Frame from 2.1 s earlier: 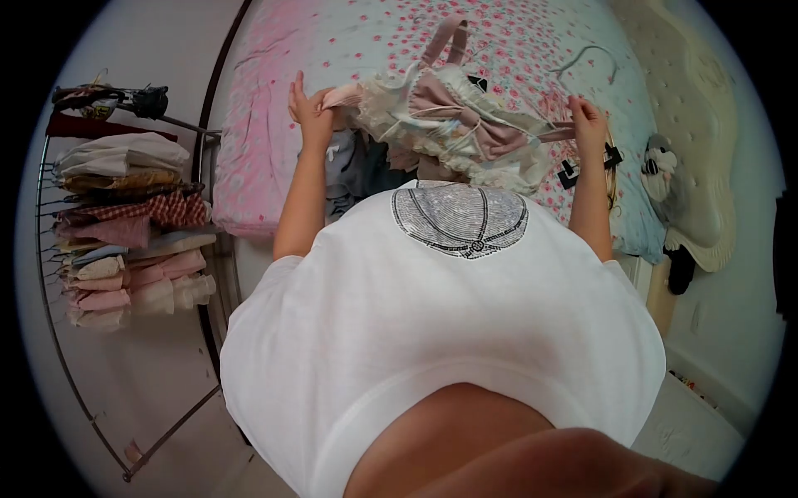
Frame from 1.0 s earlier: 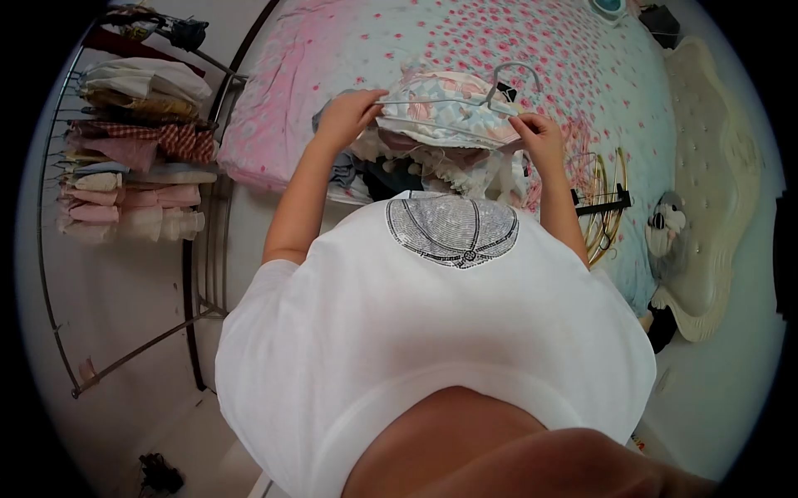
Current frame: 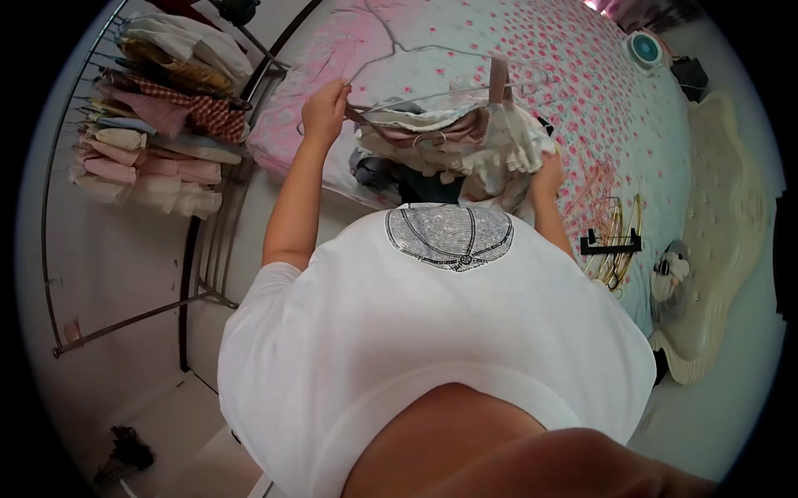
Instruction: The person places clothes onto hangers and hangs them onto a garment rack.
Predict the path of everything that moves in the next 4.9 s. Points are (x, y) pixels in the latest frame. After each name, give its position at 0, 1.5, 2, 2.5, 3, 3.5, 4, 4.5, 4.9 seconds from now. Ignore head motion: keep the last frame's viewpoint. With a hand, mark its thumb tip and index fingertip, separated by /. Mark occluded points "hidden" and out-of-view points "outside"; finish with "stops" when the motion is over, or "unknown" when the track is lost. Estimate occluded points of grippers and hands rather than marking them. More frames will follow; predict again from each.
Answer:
pastel lace dress with pink bow: (451, 147) (304, 113) (288, 120) (287, 132) (286, 107) (275, 111) (310, 108) (280, 103) (246, 128)
white wire hanger: (405, 75) (209, 100) (204, 87) (191, 69) (216, 68) (209, 62) (262, 15) outside outside
left hand: (347, 87)/(347, 86) (186, 176)/(192, 177) (171, 158)/(177, 159) (148, 155)/(149, 152) (171, 147)/(171, 144) (186, 153)/(138, 175) (297, 151)/(289, 144) (191, 126)/(197, 118) (161, 178)/(160, 167)
right hand: (533, 162)/(538, 153) (330, 0)/outside (342, 52)/(340, 32) (317, 106)/(314, 77) (310, 13)/outside outside outside outside/(453, 8) outside

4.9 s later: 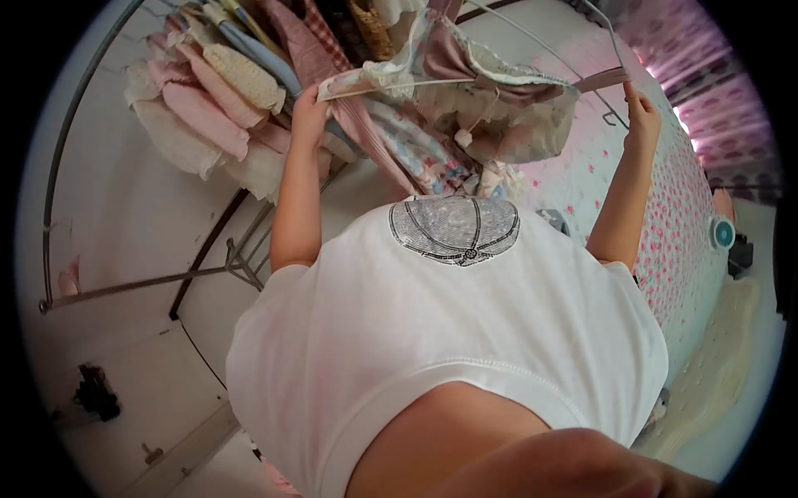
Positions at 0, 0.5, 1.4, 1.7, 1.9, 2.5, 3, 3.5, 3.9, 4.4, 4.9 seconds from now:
pastel lace dress with pink bow: (455, 118) (382, 155) (373, 177) (368, 163) (396, 160) (412, 141) (437, 166) (415, 167) (400, 149) (298, 183) (236, 232)
white wire hanger: (567, 44) (405, 9) (350, 24) (353, 24) (349, 33) (359, 22) (357, 105) (364, 87) (343, 99) (219, 165) (173, 178)
left hand: (331, 93)/(336, 83) (238, 206)/(236, 196) (263, 264)/(259, 255) (300, 252)/(278, 252) (346, 216)/(303, 227) (391, 161)/(394, 165) (317, 152)/(287, 143) (266, 164)/(255, 158) (284, 149)/(272, 152) (184, 221)/(179, 222) (143, 235)/(141, 238)
right hand: (625, 83)/(624, 95) (519, 13)/(528, 26) outside/(475, 2) outside/(480, 8) (478, 1)/(485, 12) (482, 9)/(482, 19) (482, 65)/(488, 74) (490, 41)/(492, 48) (460, 43)/(468, 55) (341, 75)/(309, 51) (245, 91)/(245, 89)

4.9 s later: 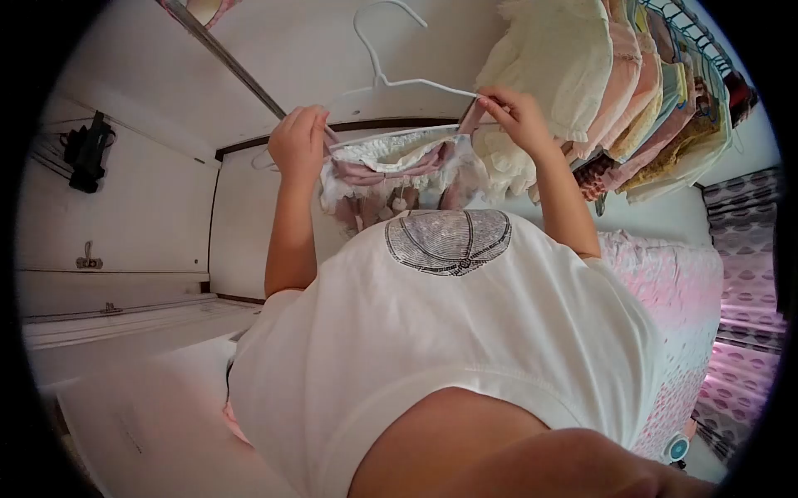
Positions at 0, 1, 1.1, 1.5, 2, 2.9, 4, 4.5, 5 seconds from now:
pastel lace dress with pink bow: (399, 181) (452, 144) (455, 159) (471, 130) (500, 98) (497, 97) (492, 176) stops
white wire hanger: (387, 102) (445, 32) (468, 28) (546, 14) outside outside (567, 26) stops
left hand: (325, 113)/(319, 111) (429, 52)/(433, 58) (459, 35)/(462, 42) (555, 28)/(547, 26) outside outside (533, 42)/(531, 29) (534, 149)/(538, 130) (574, 268)/(593, 245)
right hand: (482, 102)/(480, 97) (456, 73)/(472, 78) (451, 100)/(464, 85) (530, 75)/(523, 68) (573, 2)/outside (545, 9)/(538, 8) (567, 32)/(568, 24) (555, 143)/(570, 132) (573, 282)/(605, 281)

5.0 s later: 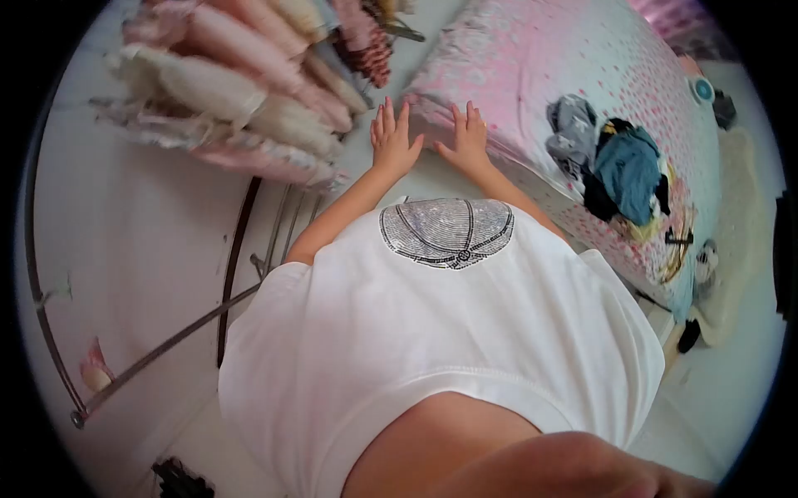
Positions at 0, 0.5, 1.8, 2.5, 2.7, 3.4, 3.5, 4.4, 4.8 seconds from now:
gray knit vest with white bows: (571, 131) (571, 131) (571, 131) (571, 131) (571, 131) (572, 131) (574, 130) (678, 149) (665, 179)
left hand: (420, 138)/(405, 105) (555, 146)/(559, 114) unknown
right hand: (437, 144)/(456, 106) (573, 160)/(601, 141) (648, 183)/(665, 176) (648, 187)/(661, 176) (640, 179)/(653, 168) (639, 175)/(652, 166) (639, 176)/(651, 166) (675, 159)/(673, 153) (690, 197)/(688, 196)

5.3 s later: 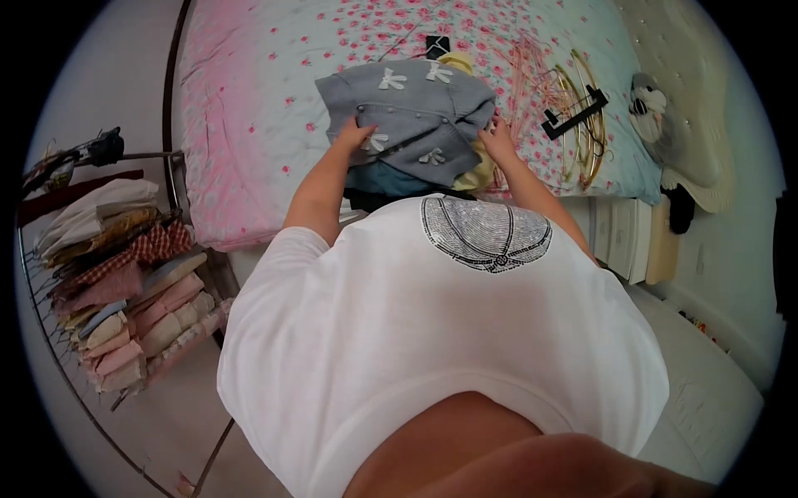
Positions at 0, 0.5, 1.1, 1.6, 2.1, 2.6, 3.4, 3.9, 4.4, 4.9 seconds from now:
gray knit vest with white bows: (409, 118) (425, 121) (450, 134) (429, 130) (443, 127) (447, 118) (433, 88) (438, 107) stops
white wire hanger: (405, 44) (405, 44) (405, 44) (405, 44) (405, 44) (405, 44) (405, 44) (405, 44) (406, 44) (460, 53)
left hand: (376, 126)/(358, 118) (400, 109)/(400, 96) (438, 151)/(443, 138) (407, 129)/(403, 114) (371, 111)/(370, 101) (360, 95)/(359, 81) (380, 64)/(371, 59) (408, 99)/(396, 85) stops
right hand: (478, 130)/(493, 117) (482, 141)/(488, 122) (465, 159)/(449, 147) (492, 117)/(485, 104) (540, 111)/(533, 91) (540, 98)/(563, 75) (464, 52)/(464, 43) (432, 60)/(430, 40) (434, 48)/(428, 42) (480, 64)/(480, 61)

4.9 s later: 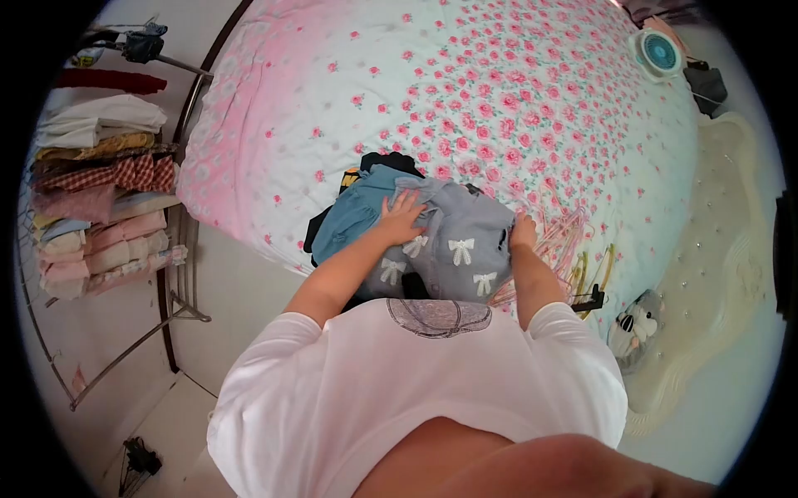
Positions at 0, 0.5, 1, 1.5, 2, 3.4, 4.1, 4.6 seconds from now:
gray knit vest with white bows: (449, 243) (448, 245) (444, 278) (440, 291) (433, 294) (430, 327) (415, 324) (431, 312)
white wire hanger: (505, 205) (508, 212) (492, 265) (448, 327) (438, 343) (461, 387) (465, 409) (464, 373)
left hand: (423, 231)/(424, 206) (416, 232)/(418, 217) (430, 274)/(426, 265) (420, 295)/(421, 290) (402, 288)/(395, 278) (428, 323)/(431, 307) (400, 347)/(400, 330) (379, 368)/(383, 352)
right hand: (515, 223)/(518, 218) (508, 237)/(513, 232) (506, 264)/(508, 262) (474, 313)/(472, 302) (479, 335)/(479, 317) (492, 331)/(497, 321) (423, 329)/(430, 306) (488, 319)/(499, 304)

